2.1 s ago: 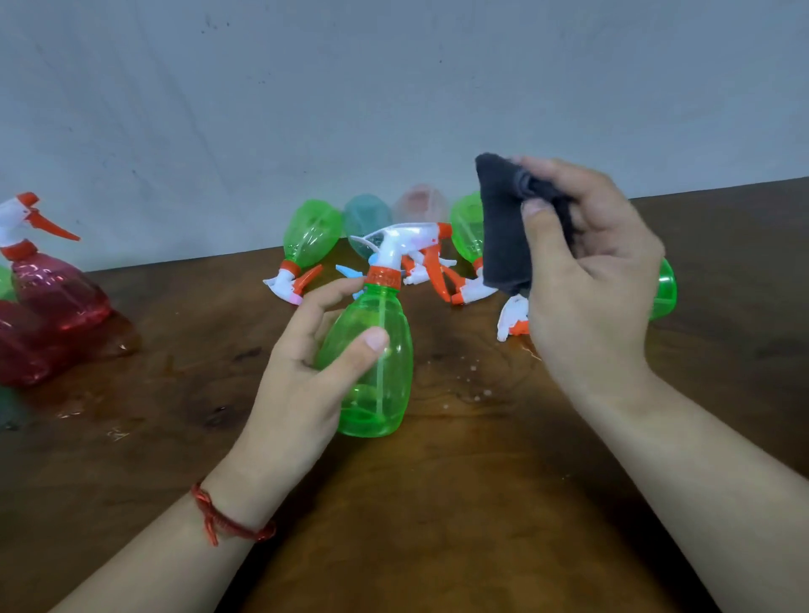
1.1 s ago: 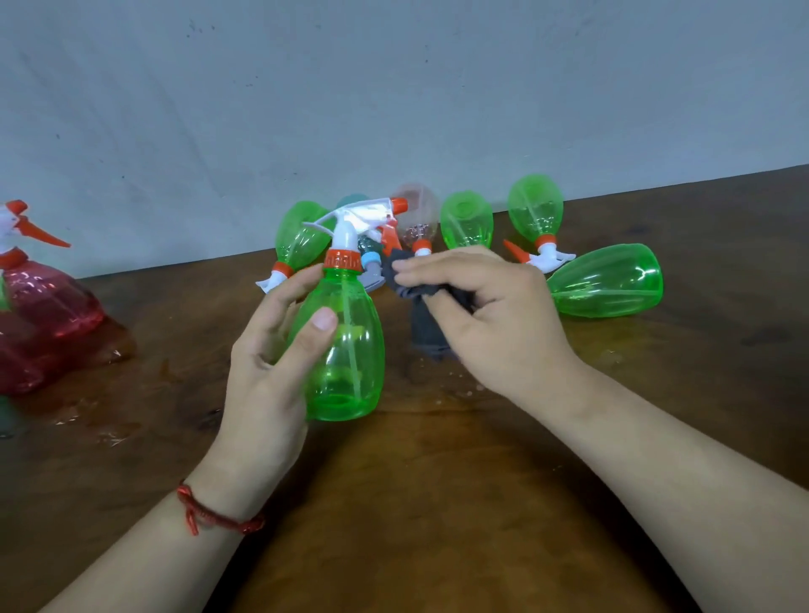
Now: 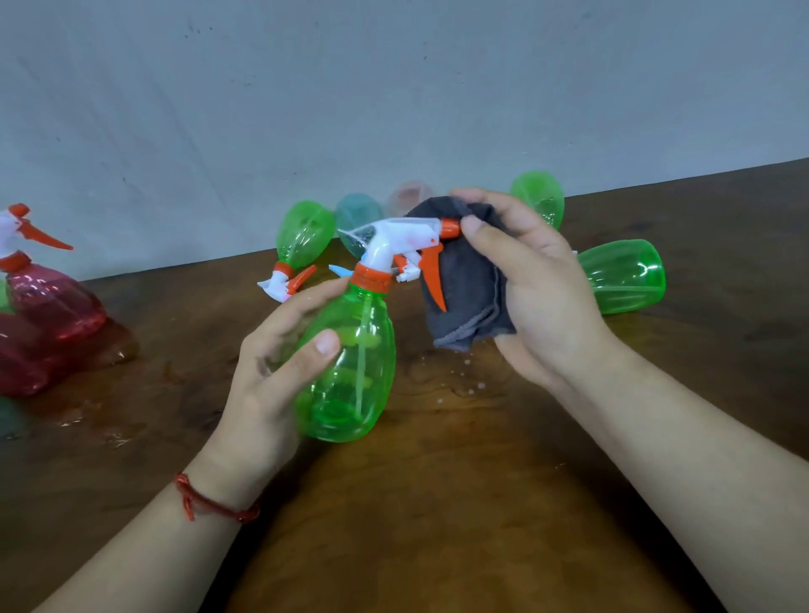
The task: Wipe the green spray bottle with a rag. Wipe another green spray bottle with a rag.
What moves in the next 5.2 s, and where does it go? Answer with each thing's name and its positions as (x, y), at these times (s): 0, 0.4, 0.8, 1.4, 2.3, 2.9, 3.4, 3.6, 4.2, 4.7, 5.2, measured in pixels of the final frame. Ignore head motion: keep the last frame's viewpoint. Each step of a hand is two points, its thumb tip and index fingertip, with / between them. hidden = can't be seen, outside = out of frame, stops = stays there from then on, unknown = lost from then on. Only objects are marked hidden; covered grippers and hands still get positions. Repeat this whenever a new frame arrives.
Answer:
green spray bottle with orange nozzle: (355, 341) (343, 322) (309, 303) (206, 327) outside outside stops
green spray bottle with pink nozzle: (302, 240) (302, 240) (302, 240) (302, 240) (302, 240) (302, 240) (302, 240) (302, 240) (297, 259) (294, 265) (306, 280)
dark gray rag: (464, 272) (416, 308) (400, 376) (311, 394) outside (107, 400) (389, 352) (425, 319) (440, 312) (449, 309) (441, 313)
left hand: (336, 337)/(349, 284) (319, 310)/(327, 268) (291, 308)/(290, 289) (178, 365)/(162, 304) outside (26, 363)/(52, 341) (298, 306)/(308, 319) (263, 295)/(268, 280) (291, 319)/(308, 321) (257, 296)/(297, 290) (318, 238)/(306, 233)
right hand: (464, 232)/(452, 206) (427, 290)/(406, 260) (398, 329)/(357, 298) (302, 343)/(242, 315) outside (69, 363)/(66, 333) (372, 315)/(360, 299) (421, 282)/(410, 268) (436, 277)/(427, 262) (447, 275)/(438, 257) (436, 278)/(427, 262)

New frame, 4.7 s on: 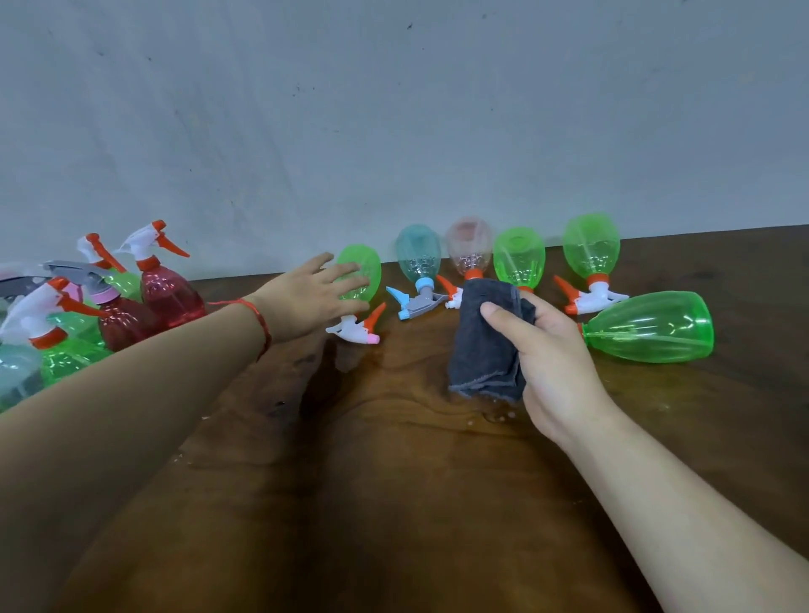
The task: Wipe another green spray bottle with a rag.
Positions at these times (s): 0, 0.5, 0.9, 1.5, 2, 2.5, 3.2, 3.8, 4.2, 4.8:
green spray bottle with pink nozzle: (356, 283) (366, 298) (379, 304) (416, 297) (424, 329) (427, 340) (432, 342) (390, 321) (431, 342) (380, 317)
dark gray rag: (485, 340) (479, 342) (473, 356) (459, 352) (464, 365) (452, 323) (440, 324) (410, 367) (434, 319) (403, 349)
left hand: (324, 308)/(357, 307) (379, 265)/(370, 259) (396, 330)/(365, 270) (430, 328)/(370, 270) (426, 399)/(397, 283) (422, 403)/(399, 297) (425, 396)/(405, 296) (410, 380)/(371, 286) (439, 398)/(405, 295) (415, 367)/(365, 286)
right hand: (487, 309)/(480, 293) (477, 310)/(470, 296) (468, 320)/(462, 305) (458, 320)/(444, 294) (452, 334)/(442, 308) (448, 308)/(432, 280) (460, 335)/(424, 300) (438, 364)/(396, 348) (458, 327)/(420, 296) (434, 362)/(393, 329)

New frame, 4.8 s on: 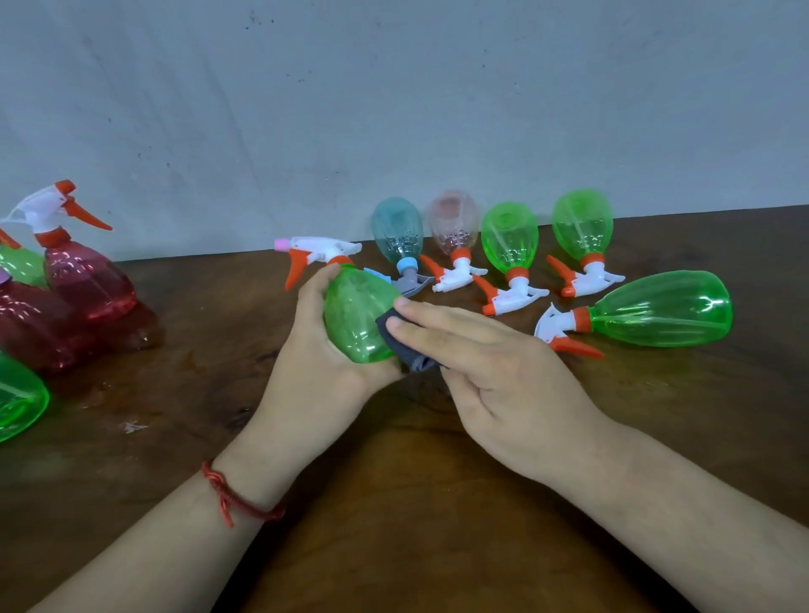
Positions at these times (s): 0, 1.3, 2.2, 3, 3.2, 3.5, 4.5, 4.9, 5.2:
green spray bottle with pink nozzle: (359, 303) (377, 308) (431, 340) (370, 312) (379, 312) (427, 341) (370, 307) (432, 339) (438, 340)
dark gray rag: (407, 343) (438, 344) (476, 314) (424, 354) (435, 345) (460, 317) (430, 352) (474, 314) (482, 308)
left hand: (417, 363)/(352, 265) (432, 381)/(377, 262) (460, 429)/(422, 286) (424, 370)/(365, 268) (433, 373)/(372, 267) (458, 414)/(421, 291) (421, 370)/(361, 264) (466, 422)/(425, 290) (469, 433)/(423, 289)
right hand: (445, 356)/(395, 317) (474, 348)/(419, 324) (488, 319)/(450, 284) (472, 360)/(416, 340) (475, 349)/(422, 322) (482, 327)/(441, 293) (476, 355)/(419, 338) (485, 315)/(450, 280) (487, 307)/(457, 278)

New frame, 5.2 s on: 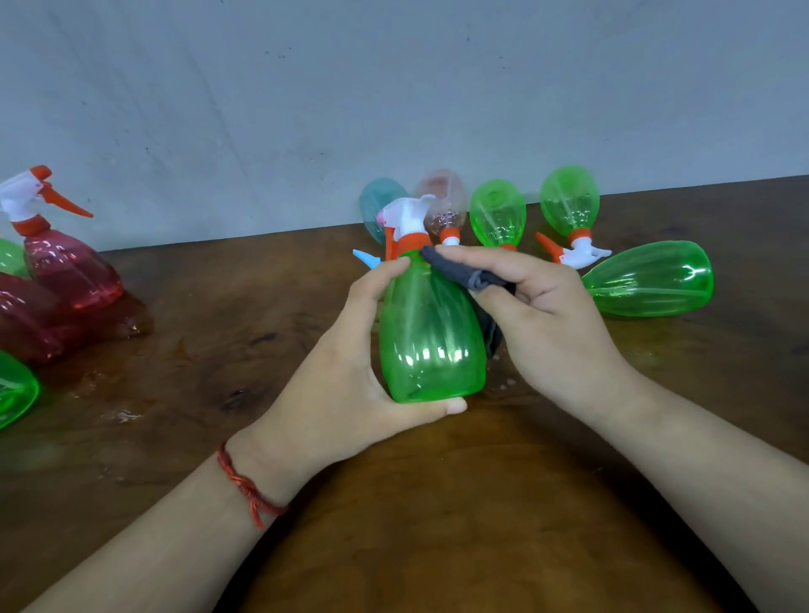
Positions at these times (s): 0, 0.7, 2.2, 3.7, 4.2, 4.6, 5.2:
green spray bottle with pink nozzle: (427, 313) (359, 284) (356, 280) (383, 290) (427, 307) (406, 302) (385, 288)
dark gray rag: (470, 281) (418, 327) (413, 324) (423, 311) (472, 276) (432, 291) (425, 305)
left hand: (460, 402)/(411, 263) (417, 344)/(348, 243) (418, 343)/(351, 241) (432, 356)/(377, 250) (441, 389)/(407, 266) (438, 371)/(393, 257) (421, 358)/(372, 247)
right hand: (475, 280)/(444, 251) (469, 331)/(404, 311) (457, 335)/(402, 317) (469, 314)/(410, 300) (481, 283)/(441, 244) (471, 300)/(418, 277) (468, 309)/(408, 287)

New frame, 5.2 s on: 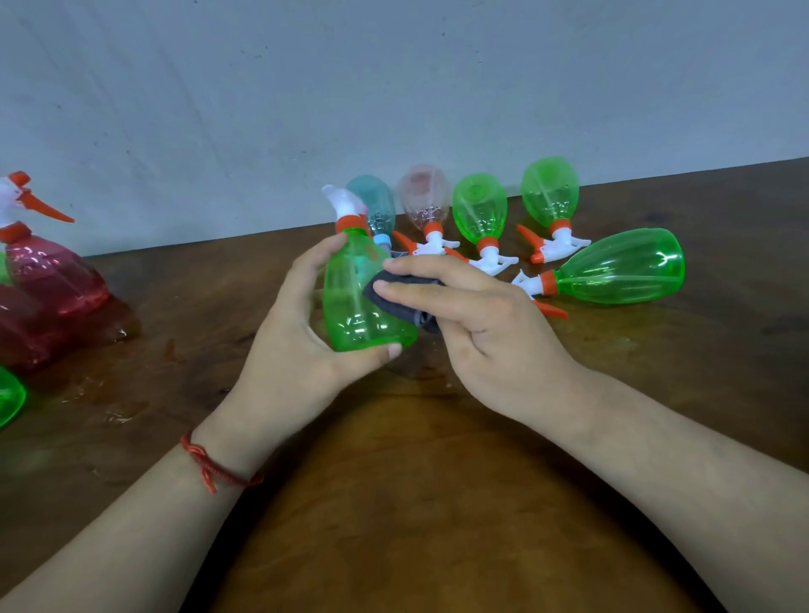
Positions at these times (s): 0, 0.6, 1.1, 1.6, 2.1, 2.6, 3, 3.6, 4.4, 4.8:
green spray bottle with pink nozzle: (363, 283) (406, 315) (375, 292) (392, 303) (407, 313) (355, 288) (403, 307) (375, 290) (397, 298) (331, 275)
dark gray rag: (401, 298) (444, 283) (410, 304) (419, 285) (442, 282) (404, 307) (438, 279) (417, 287) (440, 263) (409, 320)
left hand: (401, 350)/(349, 243) (418, 388)/(391, 277) (414, 355)/(362, 252) (417, 370)/(376, 263) (428, 387)/(394, 266) (399, 338)/(347, 248) (427, 380)/(390, 263) (416, 349)/(356, 246) (426, 356)/(376, 252) (392, 321)/(316, 237)
right hand: (444, 300)/(383, 281) (463, 285)/(416, 253) (449, 304)/(386, 299) (453, 290)/(396, 273) (462, 286)/(413, 256) (441, 299)/(388, 301) (463, 280)/(412, 249) (455, 289)/(400, 267) (452, 278)/(413, 233) (448, 318)/(384, 286)

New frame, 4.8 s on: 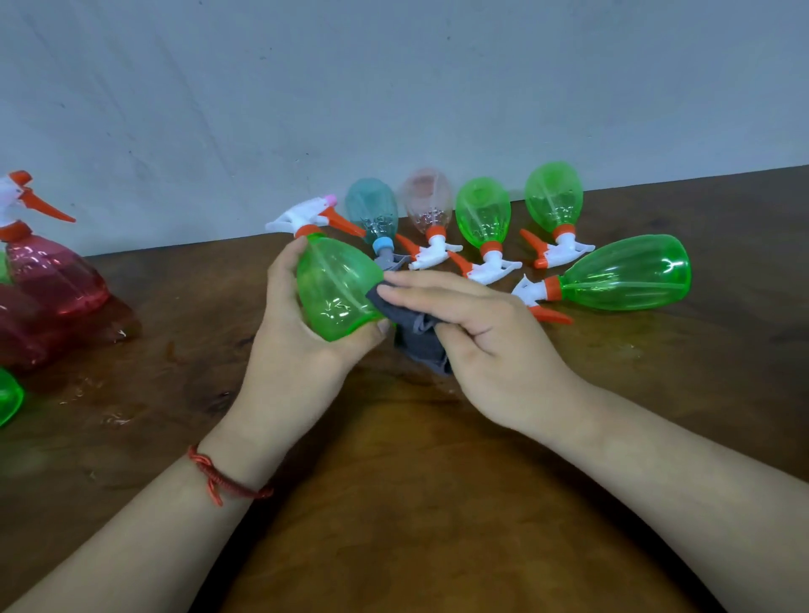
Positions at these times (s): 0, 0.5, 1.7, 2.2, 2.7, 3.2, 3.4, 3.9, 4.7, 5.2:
green spray bottle with pink nozzle: (334, 278) (349, 283) (347, 276) (350, 276) (386, 303) (389, 320) (402, 326) (420, 343) (379, 311) (367, 302)
dark gray rag: (412, 325) (433, 308) (395, 333) (400, 328) (453, 289) (500, 236) (504, 243) (451, 248) (474, 294) (462, 298)
left hand: (396, 326)/(319, 240) (349, 279)/(376, 271) (329, 258)/(375, 263) (336, 261)/(380, 263) (405, 329)/(395, 264) (396, 336)/(388, 249) (416, 328)/(401, 256) (442, 341)/(428, 271) (394, 302)/(368, 239) (364, 289)/(357, 241)
right hand: (452, 323)/(388, 291) (464, 301)/(406, 264) (413, 320)/(386, 308) (420, 315)/(394, 313) (450, 290)/(431, 257) (514, 212)/(520, 184) (515, 224)/(510, 187) (470, 265)/(443, 225) (498, 263)/(467, 236) (471, 278)/(453, 254)

